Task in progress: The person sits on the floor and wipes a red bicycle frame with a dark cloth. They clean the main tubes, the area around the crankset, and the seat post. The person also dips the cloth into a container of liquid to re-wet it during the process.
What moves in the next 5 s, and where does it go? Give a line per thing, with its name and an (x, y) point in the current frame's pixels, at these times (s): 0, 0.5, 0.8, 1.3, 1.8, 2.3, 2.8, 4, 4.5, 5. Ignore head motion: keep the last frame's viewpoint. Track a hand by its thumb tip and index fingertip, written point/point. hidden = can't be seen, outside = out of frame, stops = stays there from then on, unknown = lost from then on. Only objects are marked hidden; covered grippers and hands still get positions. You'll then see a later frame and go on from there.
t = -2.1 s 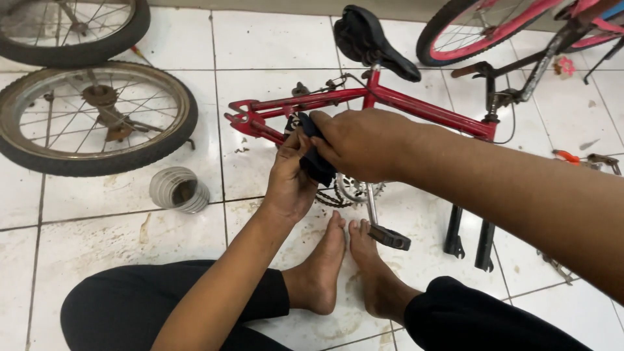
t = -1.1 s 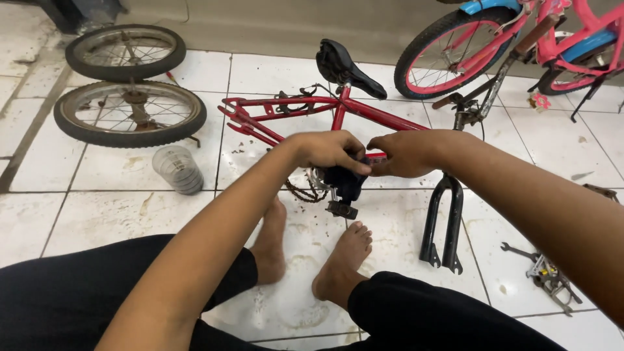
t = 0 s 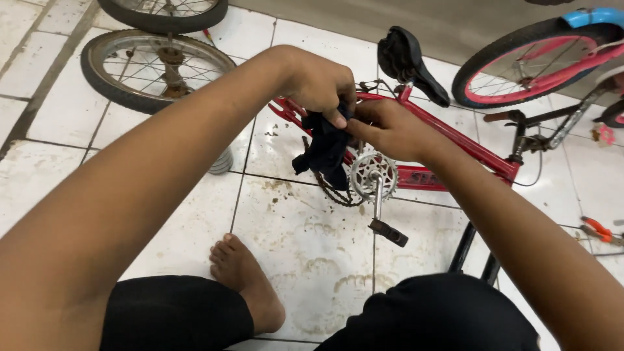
dark cloth: (326, 146) (255, 138) (241, 174) (294, 153) stops
red bicycle frame: (417, 177) (417, 177) (417, 177) (417, 177) (435, 166) (427, 183) (438, 177) (439, 130) (431, 132) (432, 131)
left hand: (342, 128)/(345, 122) (238, 117)/(230, 123) (231, 170)/(231, 174) (322, 158)/(318, 160) (396, 182)/(374, 149) (401, 173)/(366, 158) (398, 175)/(372, 160) (385, 162)/(387, 178) (341, 213)/(349, 201) (322, 121)/(327, 153)
right hand: (347, 125)/(351, 136) (279, 141)/(286, 143) (285, 159)/(277, 159) (402, 88)/(395, 84) (456, 108)/(457, 129) (451, 160)/(456, 157) (488, 153)/(492, 145) (499, 148)/(503, 140) (477, 155)/(486, 142) (469, 171)/(471, 162)

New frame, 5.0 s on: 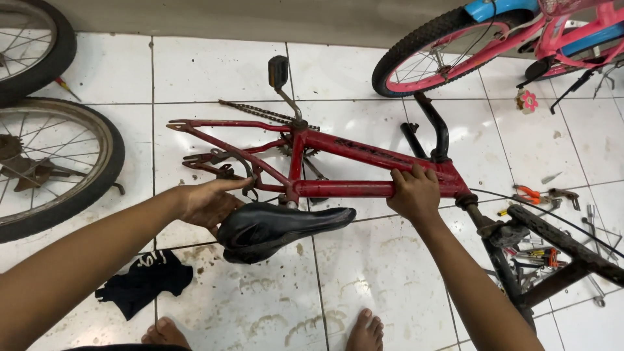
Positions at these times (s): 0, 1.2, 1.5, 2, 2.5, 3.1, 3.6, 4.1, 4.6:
red bicycle frame: (353, 150) (374, 168) (376, 163) (376, 167) (374, 171) (369, 168) (364, 162) (359, 167) (356, 168)
left hand: (227, 173)/(245, 201) (307, 242)/(303, 251) (316, 259)/(306, 254) (312, 271)/(308, 260) (295, 281)/(295, 265) (282, 279)/(283, 259) (283, 272)/(280, 253) (281, 285)/(273, 260) (205, 227)/(201, 216)
right hand: (395, 187)/(395, 179) (398, 231)/(392, 213) (413, 190)/(412, 192) (435, 158)/(435, 164) (445, 162)/(447, 168) (456, 150)/(462, 161) (451, 150)/(454, 156) (443, 151)/(445, 152) (366, 180)/(392, 151)

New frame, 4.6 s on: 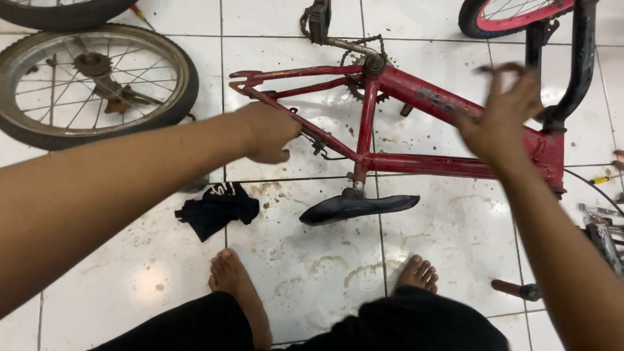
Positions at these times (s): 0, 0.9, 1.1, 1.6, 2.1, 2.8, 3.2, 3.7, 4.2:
clear ribbed plastic container: (195, 183) (195, 183) (179, 183) (177, 185) (256, 169) (342, 206) (325, 195) (316, 198) (300, 189)
left hand: (284, 153)/(279, 143) (186, 199)/(167, 139) (175, 211)/(165, 146) (178, 212)/(165, 164) (243, 205)/(241, 143) (333, 230)/(345, 176) (320, 225)/(333, 176) (310, 223)/(331, 177) (302, 214)/(317, 169)
right hand: (460, 113)/(500, 76) (400, 282)/(391, 255) (382, 274)/(374, 236) (182, 175)/(210, 172) (277, 168)/(271, 161) (384, 226)/(369, 219) (320, 217)/(315, 210) (315, 219)/(313, 211) (295, 220)/(292, 209)

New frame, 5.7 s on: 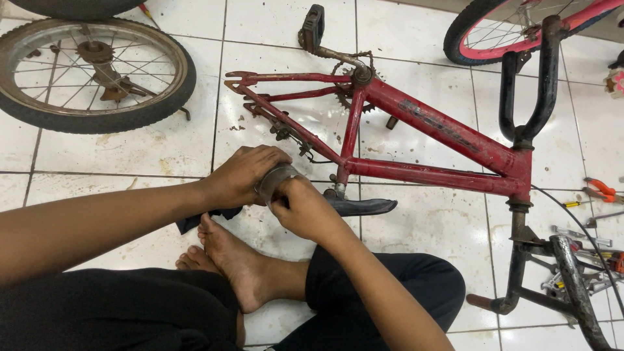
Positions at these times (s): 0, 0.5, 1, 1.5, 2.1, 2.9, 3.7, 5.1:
clear ribbed plastic container: (277, 183) (276, 183) (275, 181) (272, 175) (262, 171) (254, 171) stops
small brown sponge: hidden hidden hidden (279, 169) (319, 153) (431, 166) (491, 175) (503, 169)
left hand: (271, 200)/(291, 161) (273, 202)/(292, 164) (273, 198)/(287, 160) (266, 201)/(274, 154) (246, 200)/(257, 154) (271, 225)/(303, 221) (271, 227)/(308, 215) (267, 229)/(309, 215)
right hand: (272, 203)/(271, 204) (278, 201)/(273, 200) (275, 195)/(270, 191) (278, 178)/(273, 163) (324, 156)/(323, 139) (432, 171)/(434, 161) (491, 179)/(493, 169) (499, 176)/(504, 167)

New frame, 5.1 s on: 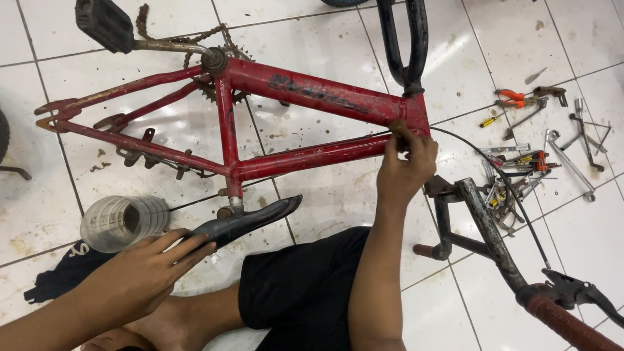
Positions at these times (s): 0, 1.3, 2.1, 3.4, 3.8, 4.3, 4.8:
small brown sponge: (399, 129) (386, 144) (387, 161) (324, 143) (301, 146) (274, 154) (274, 158)
right hand: (397, 137)/(398, 127) (379, 151)/(380, 153) (380, 163)/(382, 156) (318, 154)/(314, 145) (295, 150)/(293, 148) (267, 161)/(267, 155) (269, 165)/(269, 165)

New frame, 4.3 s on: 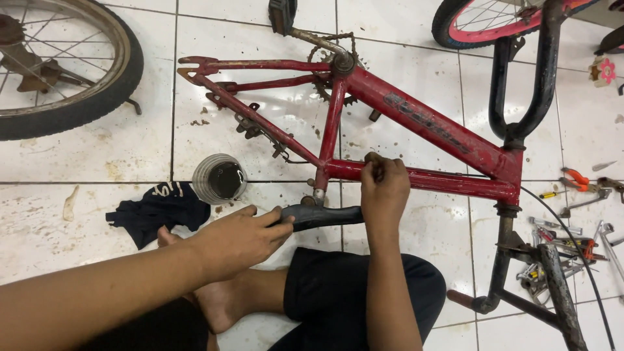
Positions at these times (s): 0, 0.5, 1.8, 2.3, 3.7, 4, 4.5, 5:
small brown sponge: (373, 161) (372, 165) (393, 184) (382, 169) (327, 172) (323, 177) (324, 176) (314, 180)
right hand: (364, 165)/(365, 160) (365, 169)/(365, 170) (389, 192)/(395, 186) (378, 179)/(376, 172) (330, 178)/(330, 172) (323, 183)/(323, 176) (329, 187)/(327, 182) (315, 186)/(315, 180)

